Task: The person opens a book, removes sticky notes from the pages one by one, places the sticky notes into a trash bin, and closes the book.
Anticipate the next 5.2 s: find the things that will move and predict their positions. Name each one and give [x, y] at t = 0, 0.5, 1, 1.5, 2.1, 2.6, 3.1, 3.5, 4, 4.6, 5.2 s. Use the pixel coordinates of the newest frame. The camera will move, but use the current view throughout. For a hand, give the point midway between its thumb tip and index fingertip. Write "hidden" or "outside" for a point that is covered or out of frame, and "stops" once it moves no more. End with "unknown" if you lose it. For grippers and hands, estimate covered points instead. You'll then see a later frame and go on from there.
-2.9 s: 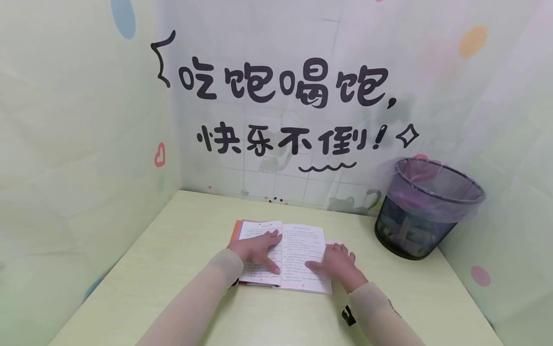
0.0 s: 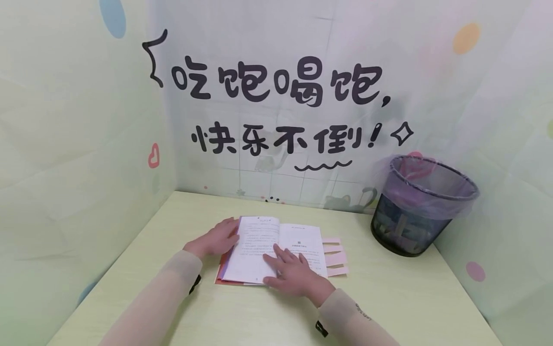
left hand: [234, 228] [265, 249] stops
right hand: [256, 266] [256, 267] [256, 267] [283, 259] [307, 265] [304, 260] [303, 240] [300, 234] [279, 243] [258, 267] [255, 274]

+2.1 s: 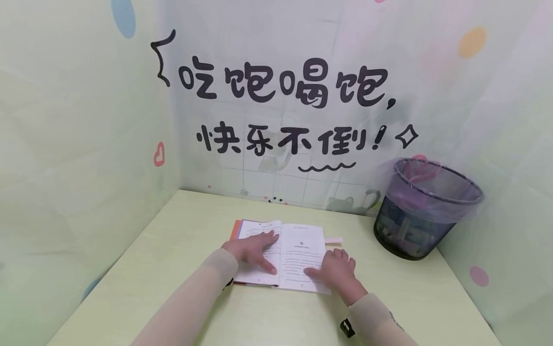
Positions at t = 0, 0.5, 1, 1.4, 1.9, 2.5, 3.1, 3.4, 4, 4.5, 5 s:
right hand: [310, 266] [307, 261] [306, 240] [303, 234] [282, 243] [261, 266] [258, 274] [258, 273] [302, 257] [307, 265] [308, 259]

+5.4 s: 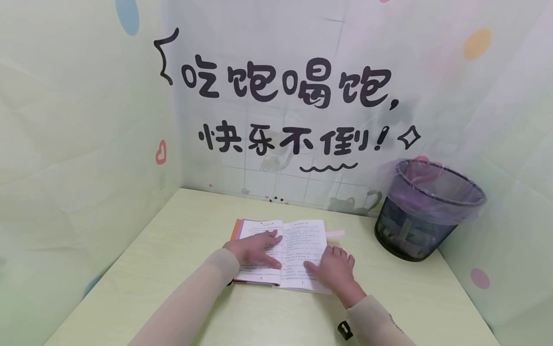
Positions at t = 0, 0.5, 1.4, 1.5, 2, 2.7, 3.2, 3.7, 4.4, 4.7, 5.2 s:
right hand: [311, 256] [308, 258] [299, 237] [297, 239] [278, 249] [265, 267] [263, 268] [264, 269] [289, 257] [308, 257] [309, 253]

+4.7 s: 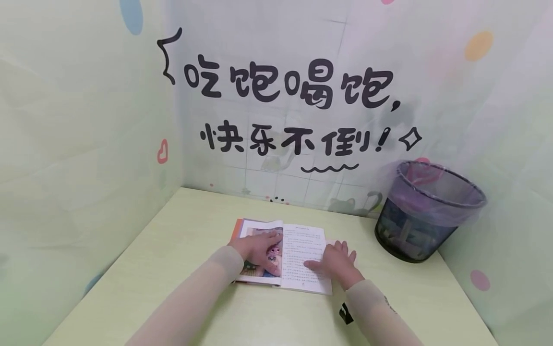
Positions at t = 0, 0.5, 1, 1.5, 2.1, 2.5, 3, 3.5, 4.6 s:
right hand: [309, 257] [309, 254] [308, 253] [308, 233] [297, 241] [282, 247] [265, 263] [259, 269] [278, 254]

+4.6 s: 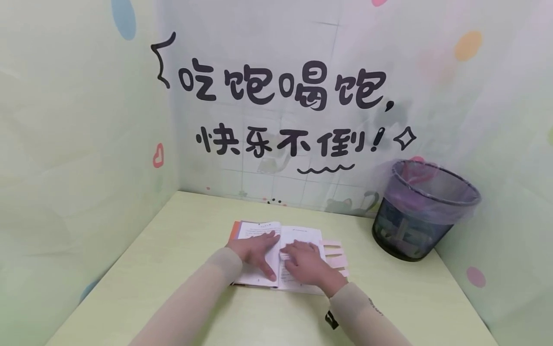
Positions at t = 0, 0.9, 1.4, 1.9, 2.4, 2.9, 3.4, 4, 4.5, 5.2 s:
purple square sticky note: hidden [300, 255] [300, 254] [347, 203] [416, 170] hidden hidden hidden hidden hidden
right hand: [275, 255] [295, 252] [301, 257] [350, 210] [421, 179] [430, 182] [368, 198] [332, 233] [328, 239] [329, 244]

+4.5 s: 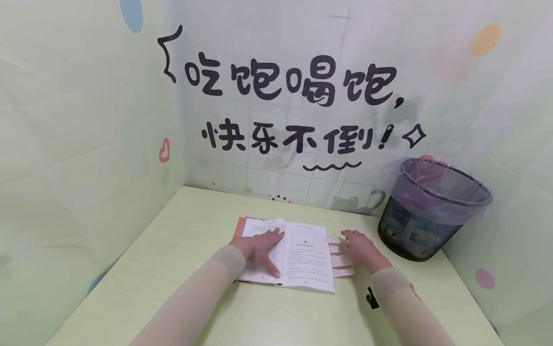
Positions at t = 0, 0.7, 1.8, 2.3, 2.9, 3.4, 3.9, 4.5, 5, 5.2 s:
narrow pink sticky tab: [335, 240] [335, 241] [334, 242] [340, 229] [379, 188] [447, 182] hidden hidden hidden hidden
right hand: [333, 237] [334, 242] [334, 245] [343, 232] [381, 192] [449, 184] [421, 183] [331, 232] [317, 251] [315, 252]

